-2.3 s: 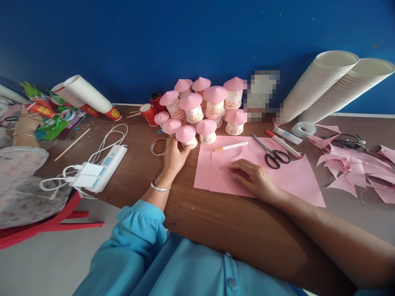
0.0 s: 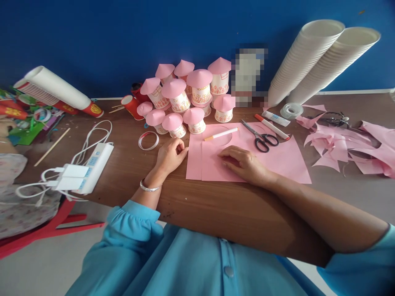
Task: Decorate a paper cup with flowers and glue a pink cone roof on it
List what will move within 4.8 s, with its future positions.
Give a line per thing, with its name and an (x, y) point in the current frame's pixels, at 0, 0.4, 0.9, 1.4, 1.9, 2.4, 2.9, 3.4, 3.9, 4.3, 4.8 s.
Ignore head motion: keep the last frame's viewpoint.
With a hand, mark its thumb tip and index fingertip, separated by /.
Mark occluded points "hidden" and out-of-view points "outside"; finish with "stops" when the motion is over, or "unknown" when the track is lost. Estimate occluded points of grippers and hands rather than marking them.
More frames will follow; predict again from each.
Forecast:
left hand: (186, 149)/(181, 151) (184, 150)/(180, 153) (183, 150)/(179, 153) (185, 151)/(183, 154) (215, 163)/(211, 164) (211, 165)/(205, 166) (206, 150)/(209, 145) (209, 142)/(209, 143) (206, 142)/(208, 141) stops
right hand: (224, 161)/(218, 158) (224, 161)/(218, 158) (225, 160)/(219, 158) (224, 161)/(219, 158) (224, 161)/(218, 159) (223, 160)/(218, 158) (223, 160)/(217, 157) (224, 161)/(218, 158) (215, 182)/(210, 160) (223, 179)/(212, 168) (235, 183)/(228, 184)

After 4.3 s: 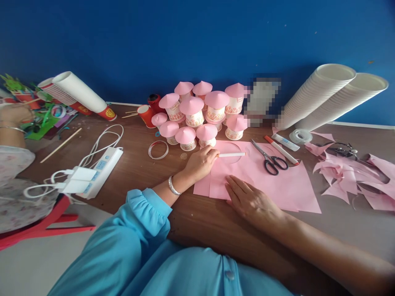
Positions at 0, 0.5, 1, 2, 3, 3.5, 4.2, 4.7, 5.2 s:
white marker with orange cap: (229, 155) (227, 152) (228, 153) (234, 154) (242, 152) (253, 147) (257, 149) (257, 152) (258, 153)
pink paper sheet with circular cutouts: (262, 179) (263, 181) (260, 188) (252, 197) (256, 192) stops
black-handled scissors: (270, 160) (270, 160) (270, 160) (270, 160) (271, 166) (271, 169) (274, 166) (275, 164) (284, 160)
left hand: (217, 156)/(218, 156) (216, 155)/(217, 155) (216, 156)/(217, 156) (217, 156)/(222, 154) (224, 170)/(226, 171) (221, 166)/(225, 169) (230, 207)/(246, 188) (226, 206)/(241, 188) (226, 205)/(237, 188)
right hand: (231, 198)/(221, 185) (244, 204)/(235, 203) (241, 211)/(235, 209) (236, 214)/(233, 217) (263, 157)/(251, 153) (272, 151)/(263, 148) (279, 168)/(267, 159) (283, 170)/(269, 159) (289, 164)/(276, 146)

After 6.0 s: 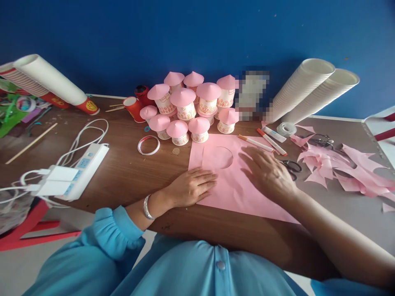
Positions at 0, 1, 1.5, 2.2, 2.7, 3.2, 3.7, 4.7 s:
left hand: (212, 191)/(218, 182) (183, 157)/(185, 146) (178, 152)/(176, 134) (206, 195)/(217, 178) (207, 199)/(220, 184) (203, 179)/(211, 178) (202, 178)/(207, 177) (192, 166)/(197, 157)
right hand: (245, 167)/(239, 153) (229, 182)/(222, 169) (229, 181)/(221, 168) (231, 185)/(224, 170) (236, 206)/(227, 185) (267, 166)/(262, 158) (276, 156)/(271, 152) (266, 152)/(262, 144)

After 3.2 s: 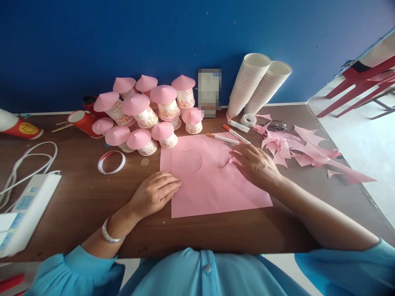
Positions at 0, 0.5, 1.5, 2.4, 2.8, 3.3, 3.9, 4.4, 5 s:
left hand: (176, 188)/(183, 185) (175, 187)/(180, 185) (163, 176)/(167, 165) (161, 167)/(160, 149) (182, 175)/(187, 165) (192, 186)/(199, 179) stops
right hand: (235, 160)/(230, 153) (241, 148)/(237, 145) (232, 146)/(228, 139) (236, 143)/(232, 137) (236, 144)/(232, 138) (239, 140)/(236, 138) (253, 138)/(251, 137) (255, 136)/(252, 133) (246, 129)/(246, 128)

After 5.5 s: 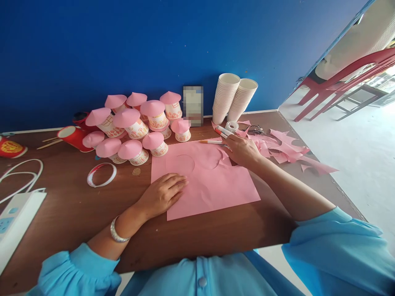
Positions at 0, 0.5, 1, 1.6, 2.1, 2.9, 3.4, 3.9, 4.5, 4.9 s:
left hand: (183, 191)/(190, 184) (171, 180)/(175, 175) (173, 180)/(176, 177) (171, 180)/(173, 180) (156, 187)/(159, 185) (172, 197)/(177, 183) (171, 196)/(178, 184) (168, 198)/(177, 185) (127, 235)/(133, 218) (126, 237)/(132, 222)
right hand: (225, 145)/(220, 139) (219, 155)/(217, 154) (247, 138)/(245, 139) (241, 155)/(239, 151) (240, 160)/(237, 154) (244, 159)/(237, 152) (241, 153)/(238, 149) (242, 152)/(238, 148) (243, 158)/(239, 155) (242, 158)/(238, 154)

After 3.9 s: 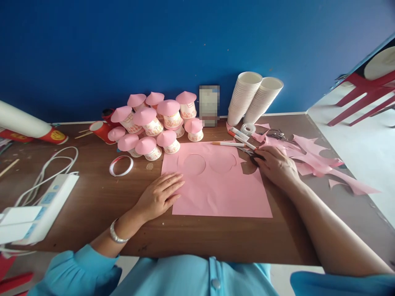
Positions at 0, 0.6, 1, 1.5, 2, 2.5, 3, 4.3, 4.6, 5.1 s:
thin tape roll: (121, 166) (121, 166) (121, 166) (123, 169) (142, 181) (143, 173) (190, 193) (186, 200) stops
left hand: (176, 195)/(185, 184) (137, 223)/(144, 209) (137, 225)/(143, 212) (124, 180)/(123, 178) (126, 190)/(133, 191) (148, 185)/(146, 188) (186, 207)/(188, 210) (181, 212)/(184, 183) stops
right hand: (257, 157)/(253, 153) (258, 164)/(253, 160) (257, 164)/(252, 159) (258, 163)/(252, 160) (257, 164)/(254, 161) (231, 171)/(228, 167) (221, 185)/(218, 181) (210, 201)/(200, 188) stops

